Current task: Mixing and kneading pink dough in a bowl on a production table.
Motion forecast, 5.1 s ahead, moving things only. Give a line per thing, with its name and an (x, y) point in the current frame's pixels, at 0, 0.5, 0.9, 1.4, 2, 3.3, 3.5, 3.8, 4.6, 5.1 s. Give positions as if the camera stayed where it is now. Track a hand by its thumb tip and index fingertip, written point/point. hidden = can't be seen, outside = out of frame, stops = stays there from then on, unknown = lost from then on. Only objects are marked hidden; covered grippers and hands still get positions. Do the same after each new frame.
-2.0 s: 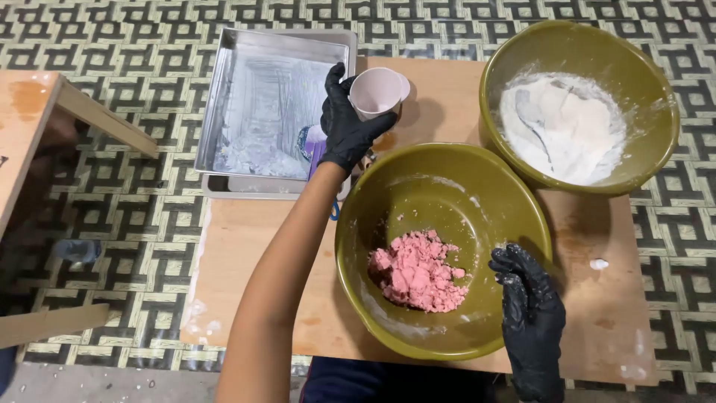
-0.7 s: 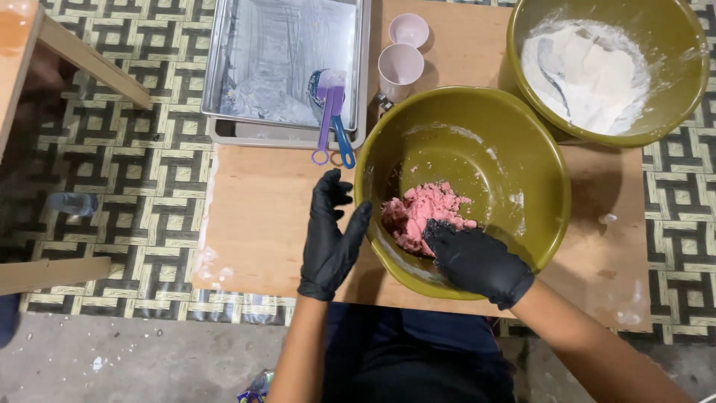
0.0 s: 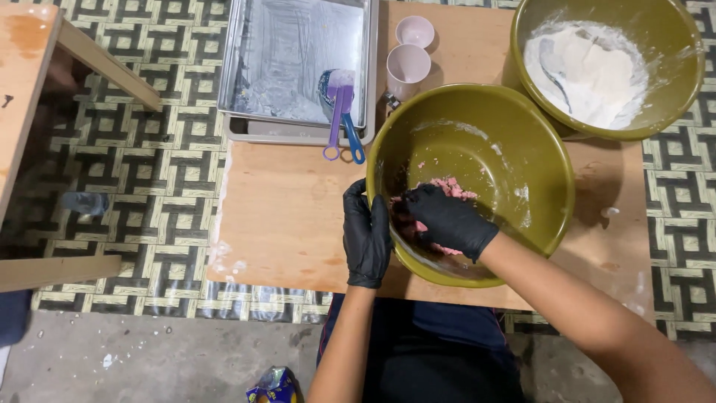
right hand: (412, 241)/(397, 211) (414, 207)/(415, 185) (433, 231)/(432, 181) (449, 210)/(451, 196) (421, 210)/(411, 200) (393, 199)/(388, 189) (408, 198)/(405, 186) (422, 192)/(413, 173) (417, 212)/(410, 191) (424, 246)/(450, 199)

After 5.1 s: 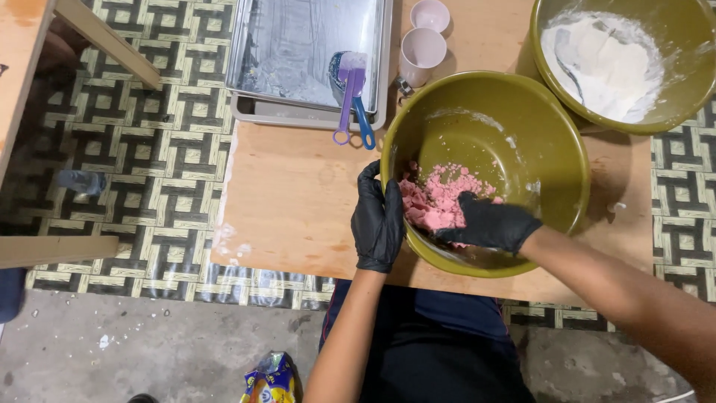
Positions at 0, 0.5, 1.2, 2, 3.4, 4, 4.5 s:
crumbly pink dough: (442, 204) (443, 208) (445, 212) (451, 209) stops
right hand: (435, 239)/(461, 192) (447, 215)/(446, 181) (415, 206)/(420, 171) (417, 216)/(403, 190) (431, 232)/(421, 212) (449, 177)/(449, 154) (414, 231)/(416, 219)

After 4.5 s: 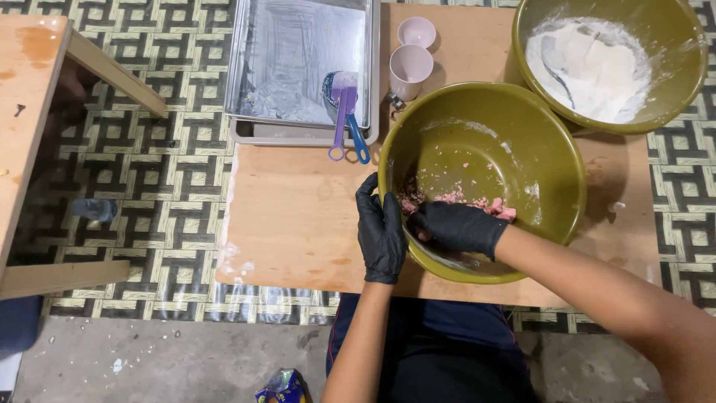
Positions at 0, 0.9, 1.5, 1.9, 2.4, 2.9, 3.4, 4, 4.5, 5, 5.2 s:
crumbly pink dough: (453, 216) (448, 218) (448, 213) (442, 217) (444, 217) (445, 217) (441, 216) (442, 217) (439, 211) stops
right hand: (415, 241)/(417, 229) (472, 252)/(479, 200) (463, 210)/(473, 169) (426, 219)/(422, 172) (417, 233)/(407, 213) (419, 212)/(411, 182) (433, 242)/(409, 217) (424, 224)/(406, 202) (452, 251)/(455, 186) (433, 240)/(446, 184) (443, 227)/(459, 178)

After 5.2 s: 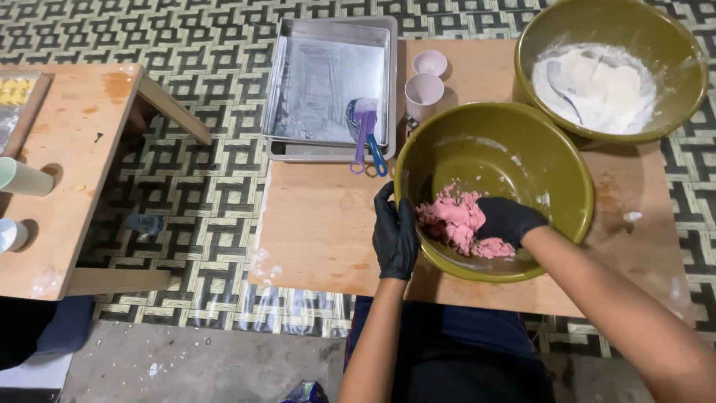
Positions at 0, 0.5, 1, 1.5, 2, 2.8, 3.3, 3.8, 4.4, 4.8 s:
right hand: (459, 237)/(475, 193) (468, 199)/(466, 192) (419, 222)/(423, 200) (416, 199)/(427, 195) (458, 192)/(452, 166) (432, 248)/(429, 219) (448, 220)/(440, 198) (427, 228)/(417, 217) (424, 227)/(421, 214) (487, 232)/(484, 203)

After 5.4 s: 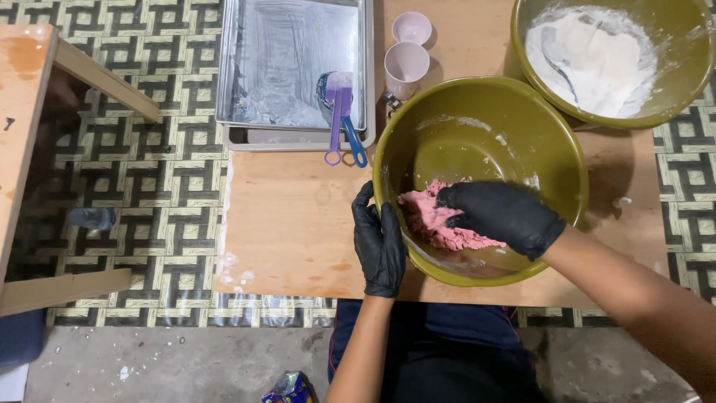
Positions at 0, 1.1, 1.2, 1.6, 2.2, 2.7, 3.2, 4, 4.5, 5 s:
olive green dough mixing bowl: (480, 181) (482, 182) (483, 186) (488, 190) (488, 191) (491, 192) stops
left hand: (384, 205)/(370, 185) (387, 201)/(371, 182) (358, 196)/(365, 180) (296, 232)/(345, 182) (405, 220)/(378, 186) (408, 220)/(387, 185) (401, 223)/(391, 192) (411, 218)/(387, 182) (407, 223)/(385, 186) (413, 217)/(385, 187)
right hand: (442, 225)/(437, 203) (409, 221)/(397, 197) (418, 230)/(405, 194) (465, 240)/(456, 198) (457, 235)/(480, 209) (403, 203)/(420, 193) (408, 221)/(415, 202) (404, 216)/(406, 201) (417, 227)/(411, 203) (423, 190)/(421, 168)

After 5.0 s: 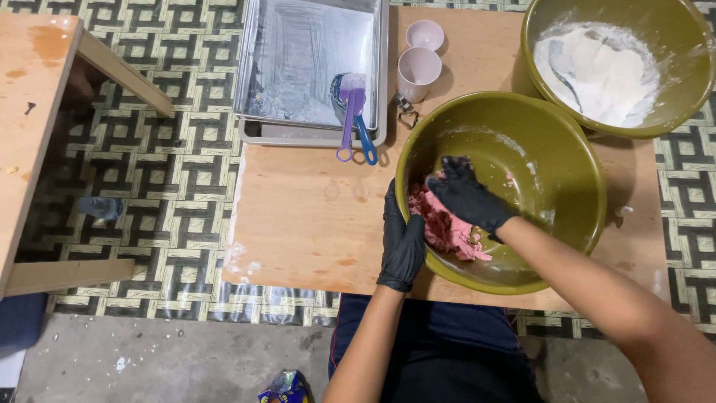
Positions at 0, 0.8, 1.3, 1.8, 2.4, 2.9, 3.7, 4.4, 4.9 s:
olive green dough mixing bowl: (500, 193) (500, 196) (492, 195) (496, 193) (499, 193) (498, 192) (487, 215) stops
crumbly pink dough: (445, 222) (453, 227) (444, 227) (448, 222) (454, 227) (449, 225) (426, 228) stops
left hand: (424, 207)/(398, 179) (425, 200)/(400, 171) (412, 209)/(397, 180) (419, 196)/(392, 172) (433, 198)/(401, 173) (437, 248)/(394, 213) (413, 247)/(373, 212) (411, 251)/(362, 218) (407, 248)/(366, 212)
right hand: (432, 187)/(430, 166) (413, 230)/(419, 217) (445, 196)/(431, 181) (437, 245)/(417, 219) (418, 225)/(419, 205) (485, 205)/(477, 173) (413, 215)/(414, 194) (415, 209)/(427, 187) (407, 216)/(416, 212)

